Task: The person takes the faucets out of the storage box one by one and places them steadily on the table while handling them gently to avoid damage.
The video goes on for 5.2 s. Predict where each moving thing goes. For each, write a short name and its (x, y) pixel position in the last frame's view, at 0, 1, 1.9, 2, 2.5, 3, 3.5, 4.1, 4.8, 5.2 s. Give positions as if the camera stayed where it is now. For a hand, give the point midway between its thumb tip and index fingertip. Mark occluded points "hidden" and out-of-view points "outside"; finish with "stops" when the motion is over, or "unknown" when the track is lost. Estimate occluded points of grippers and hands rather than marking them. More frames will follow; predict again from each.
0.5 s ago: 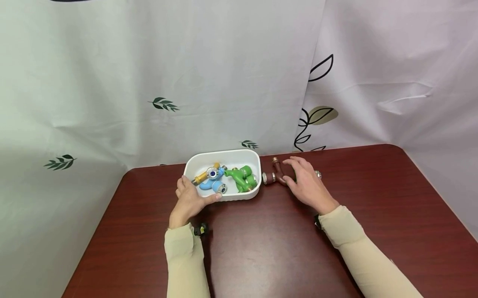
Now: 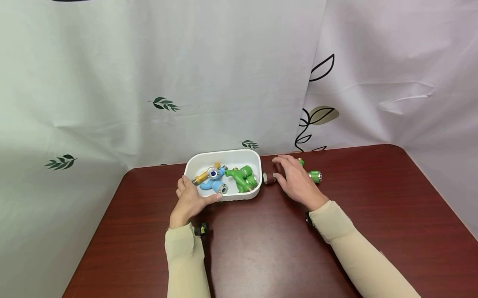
right hand: (272, 168) (253, 164) (241, 166) (241, 167) (239, 168) stops

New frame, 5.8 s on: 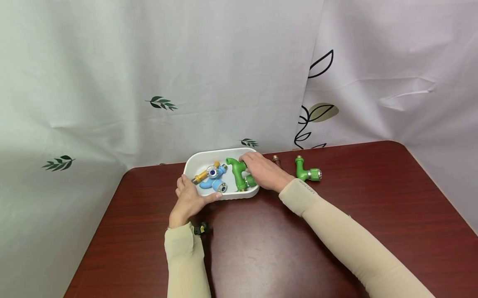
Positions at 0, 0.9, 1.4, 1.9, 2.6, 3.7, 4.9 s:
green faucet: (239, 168) (246, 163) (253, 162) (260, 162) (273, 161) (297, 163) (326, 165)
right hand: (239, 167) (247, 162) (254, 161) (262, 161) (275, 160) (302, 161) (333, 163)

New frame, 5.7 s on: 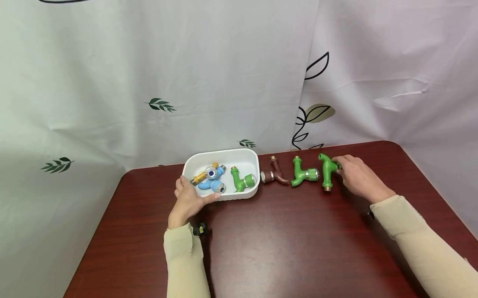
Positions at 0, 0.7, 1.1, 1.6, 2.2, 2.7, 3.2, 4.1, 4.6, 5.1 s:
right hand: (336, 166) (335, 165) (334, 165) (334, 165) (332, 164) (331, 162) (321, 156) (296, 157) (280, 161) (264, 166)

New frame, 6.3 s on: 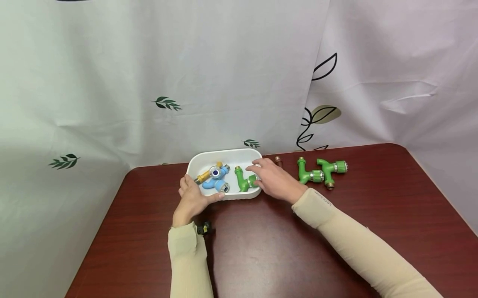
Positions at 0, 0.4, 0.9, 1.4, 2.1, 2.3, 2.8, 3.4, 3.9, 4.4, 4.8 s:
green faucet: (246, 182) (246, 182) (246, 182) (244, 182) (245, 182) (245, 182) (243, 181) (242, 179) (244, 173) (247, 169) (251, 169)

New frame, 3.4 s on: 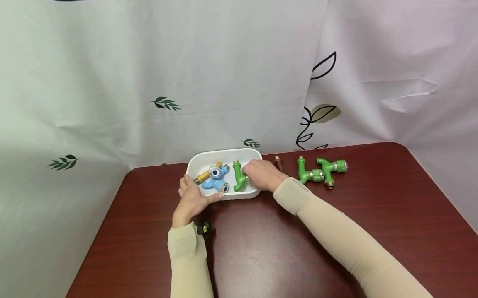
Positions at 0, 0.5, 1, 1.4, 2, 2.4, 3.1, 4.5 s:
green faucet: (242, 179) (243, 173) (246, 169) (251, 169) (260, 171) (264, 175) (271, 182) (277, 201)
right hand: (246, 180) (248, 177) (250, 174) (254, 173) (262, 174) (268, 177) (275, 184) (282, 206)

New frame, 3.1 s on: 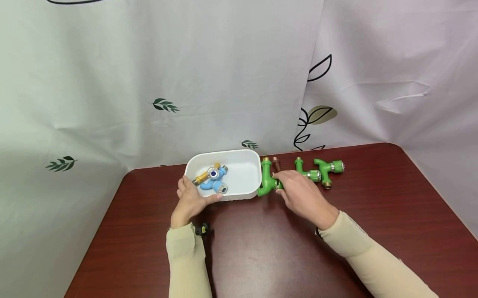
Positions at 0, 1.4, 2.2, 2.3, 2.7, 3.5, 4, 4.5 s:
green faucet: (269, 182) (275, 201) stops
right hand: (273, 184) (280, 206) (282, 208) (282, 208) (282, 208) (281, 208) (280, 208) (273, 200)

